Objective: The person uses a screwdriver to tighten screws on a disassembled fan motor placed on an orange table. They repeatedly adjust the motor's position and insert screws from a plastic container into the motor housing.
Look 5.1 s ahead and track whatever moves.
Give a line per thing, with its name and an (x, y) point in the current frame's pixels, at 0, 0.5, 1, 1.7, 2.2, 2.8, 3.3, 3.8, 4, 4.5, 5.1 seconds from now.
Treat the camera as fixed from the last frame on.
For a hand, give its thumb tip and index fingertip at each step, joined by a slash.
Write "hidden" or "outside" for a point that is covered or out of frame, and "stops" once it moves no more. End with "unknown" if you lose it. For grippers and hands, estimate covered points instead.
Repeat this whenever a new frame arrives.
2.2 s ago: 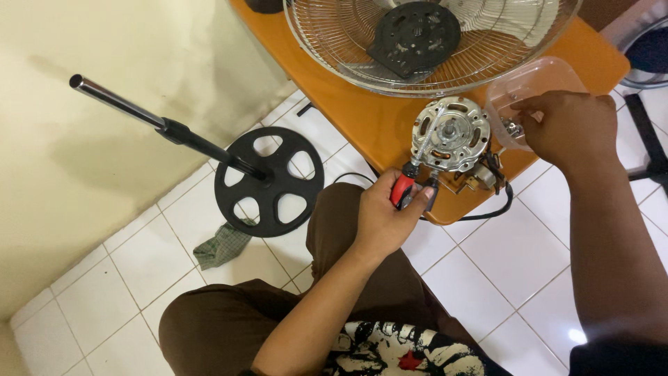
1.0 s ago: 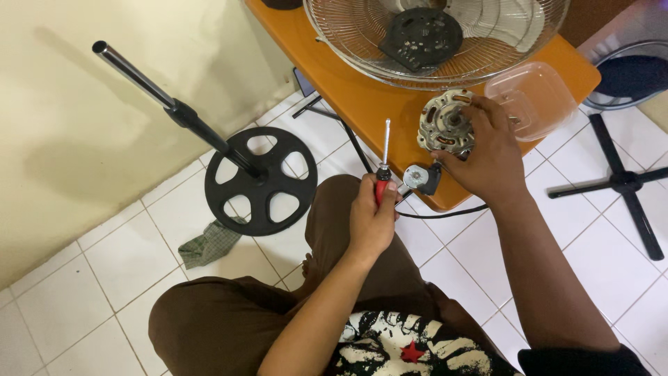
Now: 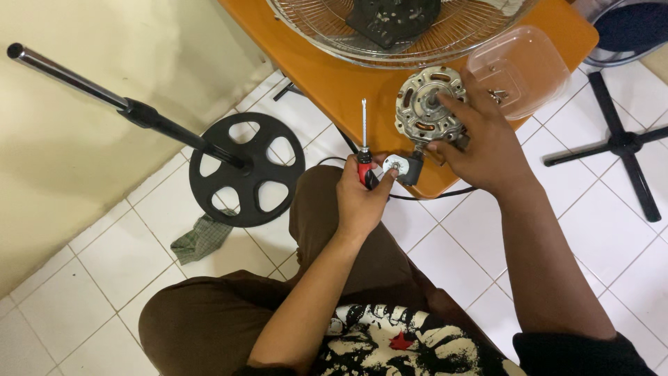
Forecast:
red and black screwdriver: (364, 155) (365, 157) (365, 160) (364, 168) (366, 169) (356, 167) (373, 146) (380, 134) stops
left hand: (395, 170)/(376, 161) (395, 172)/(375, 168) (397, 176)/(378, 166) (398, 185)/(378, 167) (402, 186)/(380, 163) (387, 179)/(373, 160) (386, 155)/(380, 148) (397, 148)/(384, 139) (400, 148)/(385, 142) stops
right hand: (430, 151)/(440, 95) (426, 157)/(434, 100) (426, 157)/(436, 100) (421, 155)/(432, 103) (421, 155)/(431, 104) (420, 154)/(433, 109) stops

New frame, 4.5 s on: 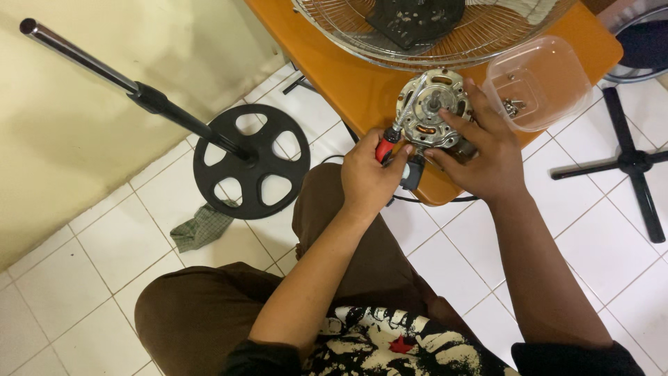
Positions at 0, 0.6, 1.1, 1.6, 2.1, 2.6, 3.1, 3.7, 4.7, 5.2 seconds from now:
round metal fan motor: (433, 110) (433, 110) (435, 111) (438, 111) (440, 110) (440, 109) (440, 112) (443, 109) stops
right hand: (429, 157)/(441, 112) (429, 158)/(443, 115) (434, 158)/(454, 119) (434, 156)/(449, 128) (434, 149)/(444, 133) (434, 151)/(446, 133) (512, 104)/(514, 94) (552, 85)/(550, 71) (528, 88)/(521, 84) (538, 79)/(538, 71)

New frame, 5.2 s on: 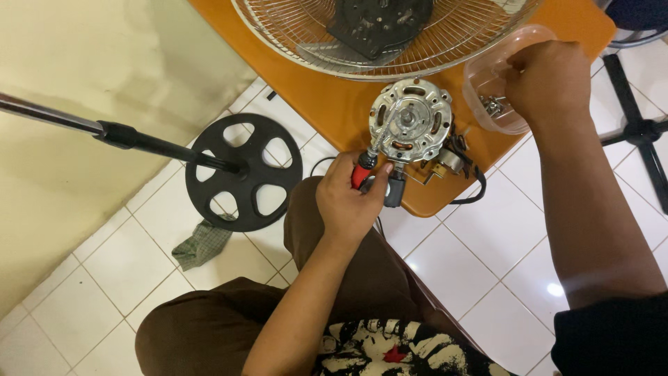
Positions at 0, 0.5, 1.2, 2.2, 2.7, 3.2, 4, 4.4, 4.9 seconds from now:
red and black screwdriver: (368, 159) (360, 160) (353, 214) (335, 243) (345, 239) (361, 227) (362, 221) stops
round metal fan motor: (411, 121) (412, 124) (398, 125) (398, 125) (398, 125) (398, 125) (398, 125) (396, 124) (405, 130)
small metal screw: hidden hidden (406, 169) (387, 176) (389, 183) (396, 174) (390, 169) stops
left hand: (389, 165)/(368, 163) (381, 166)/(360, 162) (363, 226)/(353, 207) (339, 255)/(331, 237) (347, 252)/(346, 235) (358, 238)/(364, 224) (359, 230)/(365, 217) (359, 227)/(364, 216) (364, 228)/(367, 218)
right hand: (513, 72)/(513, 63) (511, 74)/(514, 70) (424, 177)/(414, 169) (399, 174)/(386, 171) (398, 179)/(387, 181) (406, 174)/(393, 169) (422, 171)/(427, 155) (391, 173)/(388, 160) (401, 173)/(395, 164)

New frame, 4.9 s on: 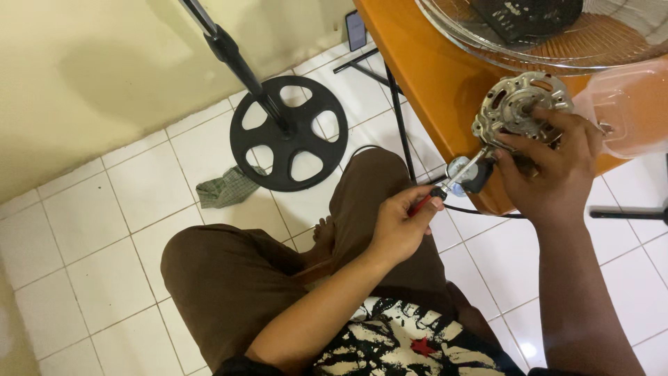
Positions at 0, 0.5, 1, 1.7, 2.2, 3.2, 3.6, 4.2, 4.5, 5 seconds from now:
left hand: (439, 202)/(440, 195) (441, 202)/(441, 193) (446, 202)/(443, 193) (446, 201)/(447, 199) (445, 200)/(447, 196) (444, 198)/(448, 195) (451, 199)/(450, 189) (456, 199)/(449, 185) (453, 202)/(447, 189) (451, 201)/(448, 191)

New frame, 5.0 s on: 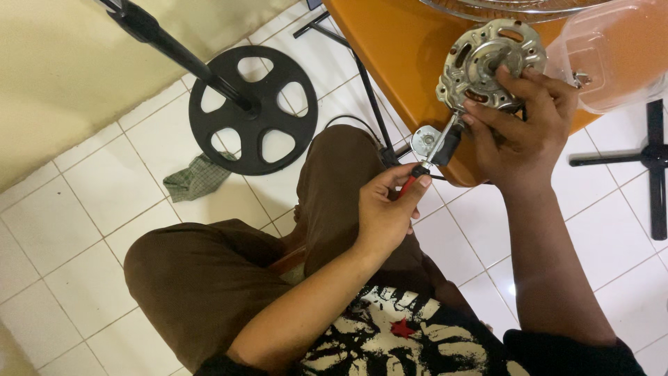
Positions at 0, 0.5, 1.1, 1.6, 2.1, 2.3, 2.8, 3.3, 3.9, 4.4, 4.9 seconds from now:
left hand: (427, 179)/(423, 168) (429, 180)/(422, 168) (420, 173)/(428, 172) (422, 174)/(428, 173) (421, 174)/(427, 173) (421, 174)/(428, 174) (427, 187)/(418, 166) (414, 176)/(421, 180) (412, 179)/(424, 188) (411, 182)/(414, 186) (420, 188)/(417, 184)

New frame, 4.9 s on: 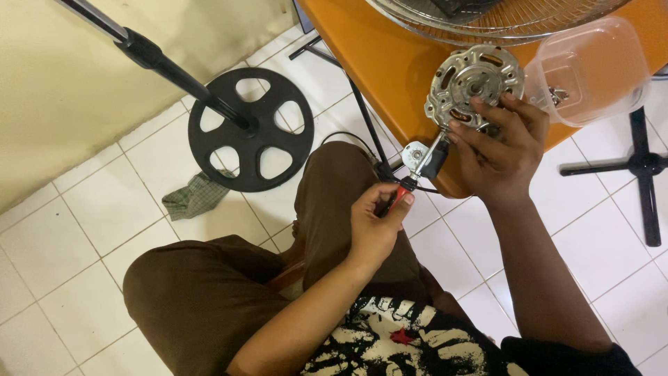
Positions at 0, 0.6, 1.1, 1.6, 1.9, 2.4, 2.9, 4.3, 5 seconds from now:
left hand: (410, 197)/(407, 194) (407, 196)/(414, 197) (396, 195)/(415, 200) (412, 206)/(410, 204) (409, 195)/(413, 196) (413, 201)/(409, 186) (404, 196)/(408, 193) (385, 195)/(400, 194) (393, 194)/(408, 199)

